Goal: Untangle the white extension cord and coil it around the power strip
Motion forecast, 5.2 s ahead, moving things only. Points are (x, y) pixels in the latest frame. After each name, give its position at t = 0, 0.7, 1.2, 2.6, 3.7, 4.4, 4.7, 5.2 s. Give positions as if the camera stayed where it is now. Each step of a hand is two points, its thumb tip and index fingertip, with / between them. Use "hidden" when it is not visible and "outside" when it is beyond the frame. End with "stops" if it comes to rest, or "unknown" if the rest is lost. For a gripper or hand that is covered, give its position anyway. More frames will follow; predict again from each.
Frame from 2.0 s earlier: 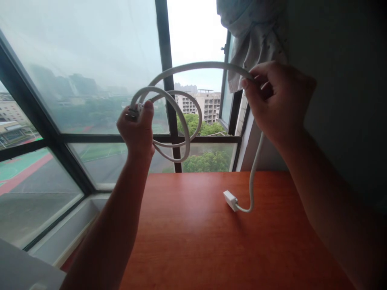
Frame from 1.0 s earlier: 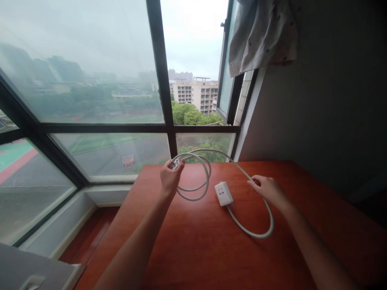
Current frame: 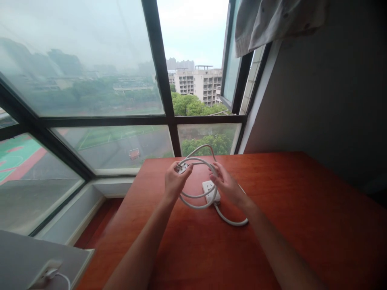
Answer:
white extension cord with power strip: (209, 188) (209, 191) (209, 191) (210, 191) (210, 195) (212, 201) (211, 203) (206, 207)
left hand: (192, 166)/(187, 169) (195, 175)/(195, 174) (200, 184)/(198, 177) (200, 179)/(198, 177) (193, 187)/(192, 186) (174, 161)/(173, 160) (179, 162)/(178, 165) (178, 159)/(178, 161)
right hand: (212, 176)/(212, 164) (216, 179)/(212, 176) (220, 178)/(216, 172) (217, 182)/(212, 173) (221, 151)/(218, 149) (204, 160)/(202, 162) (207, 159)/(205, 159) (205, 165)/(203, 165)

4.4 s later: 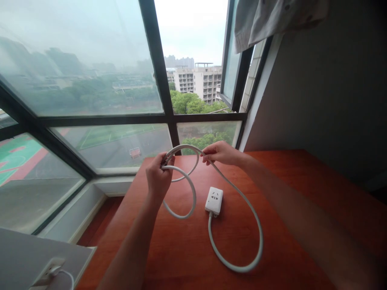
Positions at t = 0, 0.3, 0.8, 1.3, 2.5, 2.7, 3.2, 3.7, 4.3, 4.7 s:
white extension cord with power strip: (212, 200) (211, 202) (206, 205) (198, 203) (202, 203) (206, 203) (223, 198) (217, 194) (219, 186) (216, 190)
left hand: (173, 160)/(172, 159) (178, 160)/(178, 163) (178, 158)/(178, 160) (187, 159)/(185, 161) (203, 175)/(202, 171) (198, 187)/(195, 180) (187, 208)/(186, 209) (185, 153)/(184, 156) (225, 158)/(223, 160) (234, 166)/(233, 170)
right hand: (203, 158)/(201, 160) (206, 157)/(205, 157) (205, 164)/(203, 163) (206, 169)/(208, 169) (220, 163)/(218, 168) (226, 161)/(223, 166) (256, 157)/(255, 163) (240, 172)/(235, 176) (223, 170)/(220, 174) (215, 172)/(224, 178)

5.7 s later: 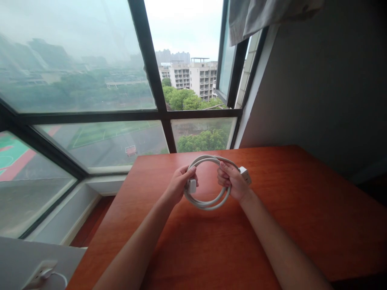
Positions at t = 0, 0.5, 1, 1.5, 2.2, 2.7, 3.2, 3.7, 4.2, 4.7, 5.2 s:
white extension cord with power strip: (212, 181) (203, 185) (198, 184) (200, 186) (201, 187) (201, 187) (201, 187) (200, 189) (199, 189) (196, 188) (200, 188)
left hand: (196, 168)/(194, 175) (189, 169)/(186, 177) (185, 169)/(183, 175) (185, 169)/(183, 176) (183, 171)/(184, 170) (184, 172)/(185, 169) (210, 201)/(210, 188) (200, 202)/(200, 176) (194, 213)/(196, 174) (196, 210)/(196, 174) (197, 210)/(198, 175)
right hand: (221, 164)/(217, 163) (211, 175)/(207, 173) (218, 171)/(217, 163) (214, 181)/(215, 178) (212, 185)/(214, 181) (213, 173)/(213, 178) (211, 172)/(212, 178) (207, 175)/(206, 179) (207, 174)/(206, 176) (199, 176)/(204, 176) (206, 183)/(207, 180)

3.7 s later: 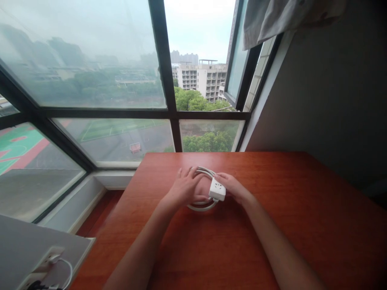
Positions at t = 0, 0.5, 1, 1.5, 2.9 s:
white extension cord with power strip: (207, 188) (205, 189) (202, 187) (206, 188) (247, 177)
left hand: (206, 202)/(207, 177) (199, 212)/(203, 174) (201, 210)/(203, 174) (203, 209)/(205, 175) (220, 180)/(222, 173)
right hand: (214, 175)/(212, 180) (213, 175)/(212, 177) (206, 177)/(210, 177) (213, 183)/(213, 180) (253, 167)/(252, 161)

